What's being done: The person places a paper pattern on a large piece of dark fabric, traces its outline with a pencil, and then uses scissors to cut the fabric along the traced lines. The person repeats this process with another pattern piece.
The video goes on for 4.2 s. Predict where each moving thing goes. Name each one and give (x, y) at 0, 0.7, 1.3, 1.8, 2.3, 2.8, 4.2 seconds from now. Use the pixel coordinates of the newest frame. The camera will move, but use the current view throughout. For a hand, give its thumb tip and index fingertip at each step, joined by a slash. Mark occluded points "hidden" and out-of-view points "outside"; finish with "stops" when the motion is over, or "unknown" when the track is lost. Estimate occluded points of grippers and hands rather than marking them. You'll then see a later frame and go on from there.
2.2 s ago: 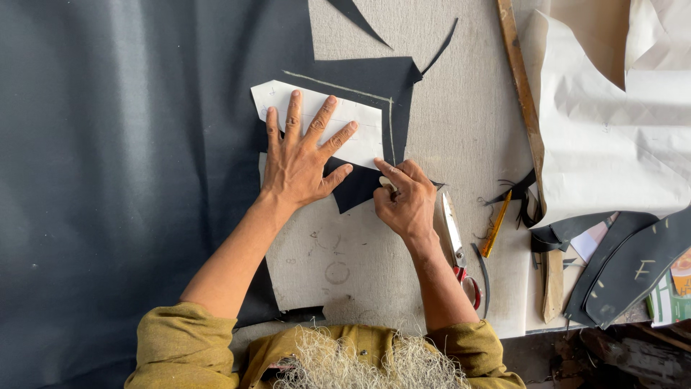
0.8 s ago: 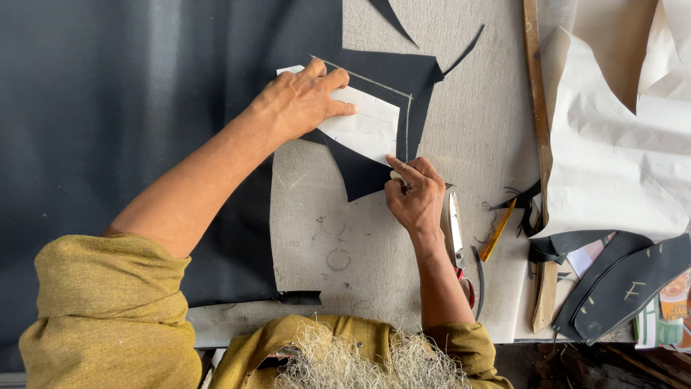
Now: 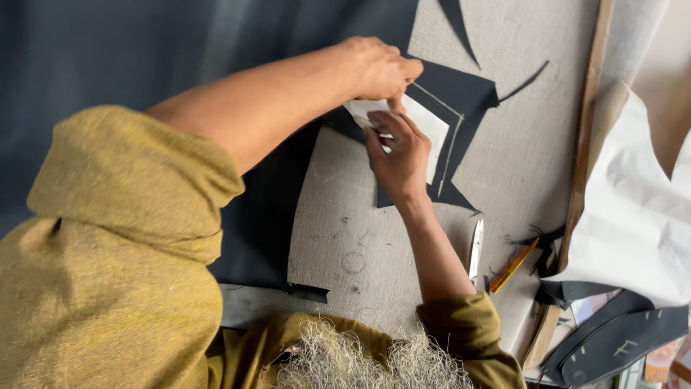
pale tailor's chalk: (367, 122) (362, 126) (387, 149) (407, 168) (419, 179) (448, 195) (448, 201)
left hand: (400, 124)/(397, 86) (389, 116)/(400, 93) (401, 118)/(399, 82) (403, 117)/(410, 80) (404, 119)/(401, 86) (399, 120)/(392, 81) (400, 174)/(409, 133)
right hand: (370, 130)/(372, 113) (363, 132)/(363, 118) (393, 158)/(397, 145) (410, 173)/(410, 161) (426, 186)/(426, 177) (449, 201)/(450, 191) (451, 203)/(453, 197)

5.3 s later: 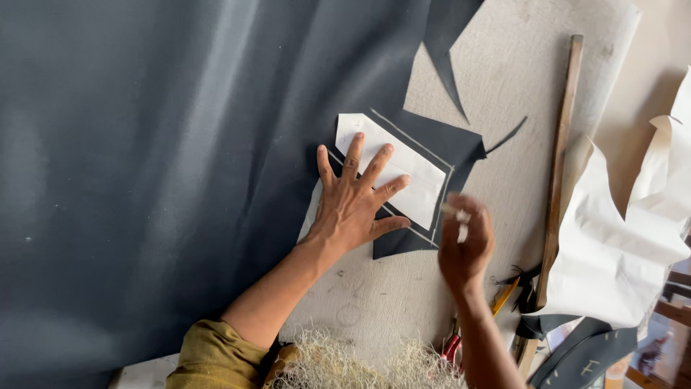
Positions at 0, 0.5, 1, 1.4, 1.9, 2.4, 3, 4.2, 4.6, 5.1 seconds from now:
white paper pattern: (391, 168) (391, 168) (391, 168) (391, 168) (391, 168) (391, 168) (391, 168) (391, 168) (406, 169) (525, 245)
pale tailor's chalk: (451, 211) (349, 113) (349, 114) (367, 118) (348, 113) (363, 122) (339, 129) (436, 237) (475, 271) (519, 311)
left hand: (412, 226)/(404, 182) (411, 228)/(403, 189) (411, 229)/(405, 190) (411, 229)/(405, 187) (411, 228)/(405, 188) (411, 226)/(411, 181) (411, 227)/(401, 180) (407, 220)/(408, 185) (406, 206)/(409, 157) (397, 187)/(396, 139)
right hand: (451, 209)/(448, 200) (361, 116)/(359, 108) (365, 116)/(361, 113) (385, 116)/(383, 113) (366, 114)/(360, 111) (378, 122)/(375, 111) (352, 132)/(349, 124) (428, 233)/(435, 244) (436, 222)/(438, 236) (502, 314)/(523, 314)

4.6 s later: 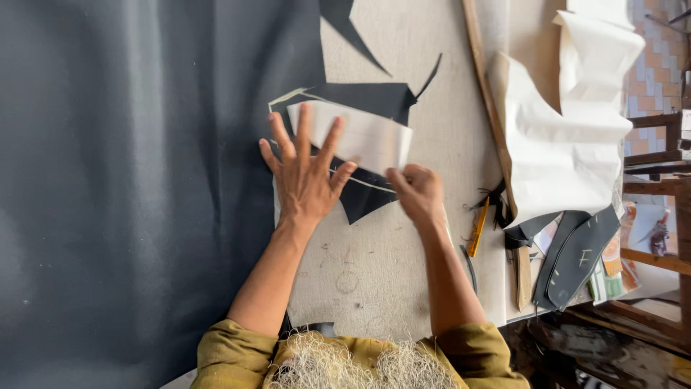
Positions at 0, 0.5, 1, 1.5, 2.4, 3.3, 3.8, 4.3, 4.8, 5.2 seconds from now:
white paper pattern: (352, 136) (484, 170) stops
pale tailor's chalk: (441, 204) (492, 225) stops
red-handled scissors: (446, 266) (446, 266) (442, 272) (411, 259) (410, 242) (402, 201) (400, 189) (435, 156) (427, 139) (426, 139)
left hand: (357, 166)/(343, 121) (346, 153)/(328, 111) (351, 143)/(329, 105) (362, 146)/(335, 105) (361, 147)/(336, 107) (360, 145)/(337, 106) (360, 146)/(339, 107) (371, 150)/(327, 109) (373, 155)/(324, 117) (372, 154)/(320, 117)
right hand: (394, 174)/(402, 186) (482, 235)/(500, 229) (428, 302)/(431, 304) (432, 273)/(401, 300) (397, 255)/(400, 275) (381, 213)/(389, 243) (378, 199)/(381, 227) (454, 179)/(453, 200) (445, 175)/(464, 167) (444, 174)/(466, 166)

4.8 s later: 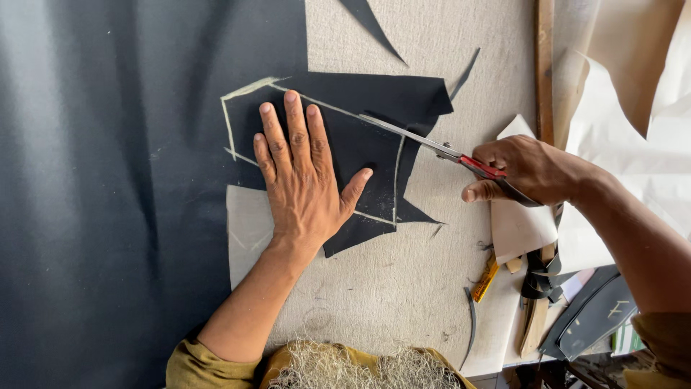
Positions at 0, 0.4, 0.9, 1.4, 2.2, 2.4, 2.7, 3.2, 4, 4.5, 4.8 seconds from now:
red-handled scissors: (448, 152) (448, 152) (427, 138) (402, 124) (382, 119) (394, 102) (369, 63) (365, 63) (495, 218) (441, 250) (435, 239)
left hand: (369, 168)/(310, 107) (369, 166)/(305, 107) (363, 161)/(309, 108) (355, 158)/(334, 136) (357, 160)/(334, 134) (358, 159)/(336, 136) (358, 164)/(337, 137) (359, 163)/(336, 137) (357, 159)/(334, 133) (346, 153)/(331, 126) (345, 151)/(330, 127)
right hand: (465, 199)/(494, 186) (463, 197)/(497, 186) (438, 185)/(477, 172) (413, 174)/(444, 156) (393, 167)/(432, 160) (410, 139)/(439, 132) (410, 99)/(414, 55) (413, 98)/(428, 63) (501, 252)/(493, 247) (476, 289)/(480, 285) (451, 289)/(468, 267)

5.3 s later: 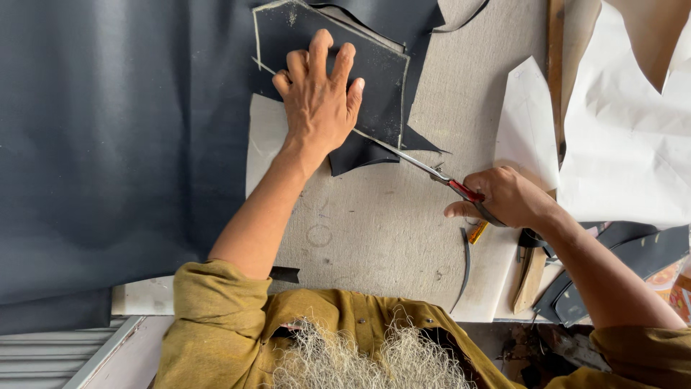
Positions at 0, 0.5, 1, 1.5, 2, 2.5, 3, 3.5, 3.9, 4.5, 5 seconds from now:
red-handled scissors: (441, 177) (421, 166) (400, 155) (378, 147) (374, 146) (371, 143) (354, 135) (339, 126) (331, 129) (258, 136) (257, 126)
left hand: (356, 81)/(350, 52) (311, 69)/(347, 48) (293, 74)/(347, 45) (302, 62)/(349, 50) (325, 55)/(348, 50) (337, 48)/(337, 59) (349, 42)/(341, 51) (351, 41)/(338, 52) (353, 41)/(331, 55) (365, 47)/(346, 39) (371, 45)/(337, 35)
right hand: (449, 216)/(477, 210) (429, 202)/(468, 201) (402, 186)/(438, 194) (384, 176)/(420, 187) (385, 169)/(413, 187) (373, 174)/(411, 184) (355, 169)/(395, 177) (340, 159)/(378, 166) (330, 165)/(373, 176) (253, 148)/(262, 185) (240, 142)/(260, 175)

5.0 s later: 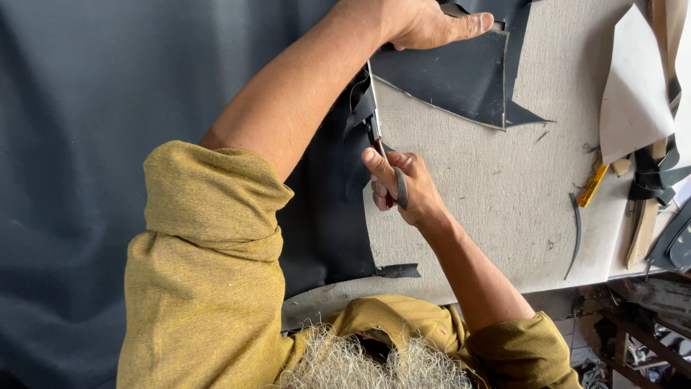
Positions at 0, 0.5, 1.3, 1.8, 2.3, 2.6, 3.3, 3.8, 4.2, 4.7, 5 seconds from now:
white paper pattern: (635, 86) (635, 86) (635, 86) (639, 78) (533, 233) (463, 236) (458, 230) (467, 236) stops
pale tailor's chalk: (621, 166) (621, 166) (621, 166) (621, 166) (621, 166) (621, 166) (619, 154) (485, 203) (464, 194) (505, 222) (520, 238)
red-handled scissors: (376, 132) (380, 131) (545, 203) stops
chalk-outlined dark fabric piece: (443, 70) (443, 70) (448, 50) (457, 211) (467, 236) stops
left hand: (488, 26)/(427, 25) (466, 28)/(444, 22) (430, 49)/(426, 44) (440, 210)/(446, 193) (468, 248)/(434, 200) (430, 220)/(404, 189) (416, 203)/(393, 188) (419, 206)/(421, 187) (416, 202)/(418, 183) (417, 198)/(407, 183) (417, 197)/(408, 184)
right hand: (366, 151)/(376, 180) (367, 144)/(379, 170) (563, 237)/(575, 227) (632, 119)/(623, 115) (547, 236)/(543, 225) (492, 238)/(501, 215) (619, 156)/(634, 138) (501, 194)/(482, 199) (471, 190)/(465, 189) (504, 224)/(504, 214) (521, 238)/(523, 228)

